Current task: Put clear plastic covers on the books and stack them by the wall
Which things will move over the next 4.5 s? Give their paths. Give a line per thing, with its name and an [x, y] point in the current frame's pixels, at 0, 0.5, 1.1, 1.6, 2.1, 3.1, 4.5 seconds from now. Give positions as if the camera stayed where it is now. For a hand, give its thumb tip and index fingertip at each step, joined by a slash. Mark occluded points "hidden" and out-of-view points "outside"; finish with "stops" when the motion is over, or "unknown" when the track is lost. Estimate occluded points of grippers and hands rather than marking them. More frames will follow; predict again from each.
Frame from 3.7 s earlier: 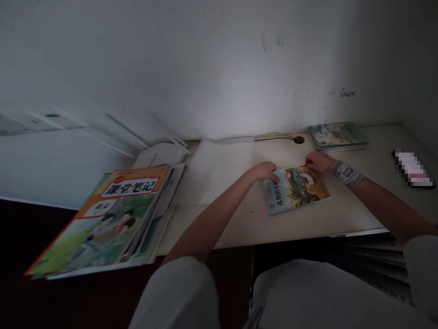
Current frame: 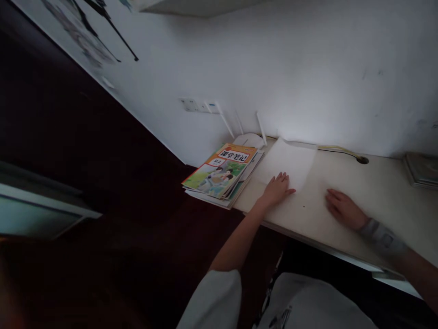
orange and green Chinese workbook: [221, 170] [221, 170] [221, 170] [221, 170] [221, 170] [221, 170] [292, 157]
clear plastic book cover: [287, 164] [287, 165] [339, 136] [349, 197] [346, 199] [334, 209] [345, 216]
left hand: [293, 189]/[288, 177] [285, 182]/[291, 179] [288, 153]/[289, 148] [297, 202]/[292, 189] [298, 209]/[299, 205] [299, 228]/[302, 225] [304, 162]/[295, 174]
right hand: [331, 206]/[325, 199] [310, 193]/[307, 188] [372, 173]/[361, 169] [418, 209]/[416, 211] [411, 207]/[415, 203] [369, 224]/[365, 212] [351, 220]/[351, 192]

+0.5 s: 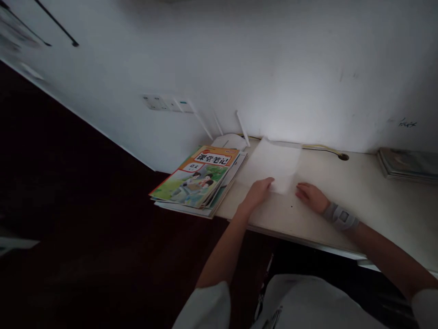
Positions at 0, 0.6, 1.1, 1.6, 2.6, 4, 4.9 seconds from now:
orange and green Chinese workbook: [196, 175] [196, 175] [196, 175] [196, 175] [196, 175] [277, 158] [340, 189]
clear plastic book cover: [272, 166] [322, 136] [334, 194] [332, 196] [321, 207] [331, 213] [331, 213]
left hand: [271, 184]/[277, 180] [273, 155]/[274, 149] [284, 203]/[279, 191] [285, 211]/[287, 206] [288, 230]/[290, 227] [289, 164]/[282, 176] [344, 192]/[341, 197]
right hand: [297, 194]/[294, 189] [353, 170]/[343, 166] [392, 199]/[390, 201] [386, 198]/[389, 194] [352, 218]/[348, 206] [337, 216]/[335, 190] [371, 194]/[353, 179]

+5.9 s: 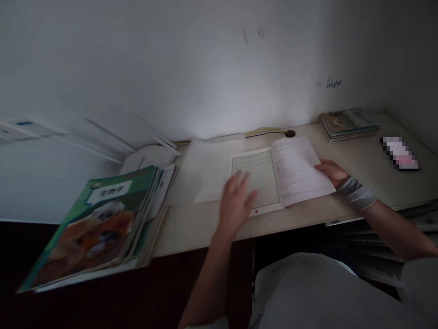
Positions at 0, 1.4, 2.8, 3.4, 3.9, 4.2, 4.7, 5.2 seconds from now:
orange and green Chinese workbook: [277, 175] [281, 178] [283, 175] [283, 174] [288, 179] [286, 184] [287, 183] [285, 188]
left hand: [255, 193]/[249, 176] [319, 197]/[319, 194] [320, 198]/[325, 192] [325, 199]/[329, 186] [334, 212]/[333, 195] [319, 160]/[317, 148] [313, 144]/[309, 144] [312, 155]/[308, 154]
right hand: [313, 169]/[309, 167] [334, 193]/[333, 180] [337, 190]/[333, 179] [334, 203]/[336, 187] [334, 201]/[338, 183] [336, 197]/[337, 187] [342, 189]/[338, 184] [338, 170]/[336, 171]

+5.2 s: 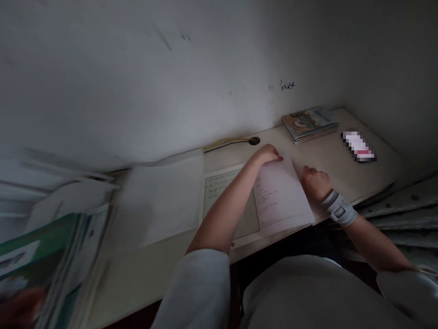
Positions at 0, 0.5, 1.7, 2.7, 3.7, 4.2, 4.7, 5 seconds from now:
clear plastic book cover: [301, 183] [305, 182] [287, 171] [246, 141] [257, 134] [256, 149] [266, 150] [265, 144]
right hand: [307, 173]/[306, 174] [313, 169]/[313, 171] [309, 199]/[308, 206] [290, 154]/[299, 155] [299, 154]/[307, 165] [301, 173]/[296, 172] stops

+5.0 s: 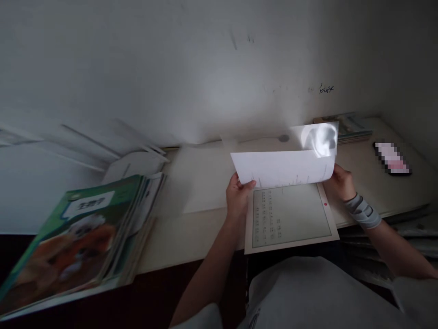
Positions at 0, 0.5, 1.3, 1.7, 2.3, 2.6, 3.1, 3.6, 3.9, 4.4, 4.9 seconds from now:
orange and green Chinese workbook: [287, 190] [289, 190] [290, 192] [292, 191] [291, 191] [291, 191] [291, 191] [292, 191] [293, 191] [292, 188] [295, 204]
clear plastic book cover: [298, 141] [290, 139] [287, 159] [289, 155] [290, 151] [290, 157] [289, 155] [290, 159] [291, 154] [292, 152] [301, 201]
left hand: [256, 182]/[245, 170] [258, 181]/[253, 175] [251, 171]/[248, 185] [258, 188]/[258, 187] [254, 181]/[253, 179] [253, 182]/[252, 186] [249, 172]/[241, 162] [255, 175]/[244, 164] [262, 183]/[256, 174] [257, 176]/[252, 173] [245, 193]/[247, 188]
right hand: [324, 174]/[321, 171] [330, 180]/[326, 172] [322, 171]/[328, 177] [325, 174]/[328, 177] [327, 173]/[329, 174] [327, 171]/[334, 178] [330, 166]/[337, 176] [327, 172]/[331, 177] [327, 170]/[328, 172] [326, 169]/[327, 170] [334, 187]/[327, 180]

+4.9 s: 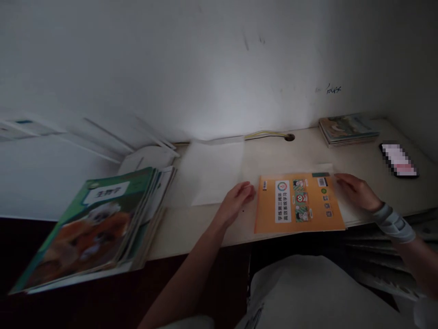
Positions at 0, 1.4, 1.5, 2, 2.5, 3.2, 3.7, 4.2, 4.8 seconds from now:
orange and green Chinese workbook: [299, 202] [299, 157] [311, 158] [301, 196] [303, 184] [311, 186] [312, 187] [312, 187] [312, 184]
clear plastic book cover: [305, 199] [303, 155] [314, 157] [304, 195] [306, 184] [315, 186] [314, 188] [314, 188] [315, 185]
left hand: [251, 188]/[252, 184] [215, 183]/[203, 170] [243, 193]/[239, 189] [279, 196]/[277, 188] [283, 170]/[279, 155] [302, 177]/[297, 164] [289, 169]/[285, 159] [221, 184]/[214, 170] [285, 192]/[283, 180]
right hand: [338, 186]/[332, 179] [325, 165]/[319, 164] [318, 185]/[315, 188] [291, 210]/[286, 206] [329, 170]/[334, 164] [329, 175]/[328, 173] [304, 170]/[295, 170] [316, 175]/[320, 166] [327, 175]/[331, 177]

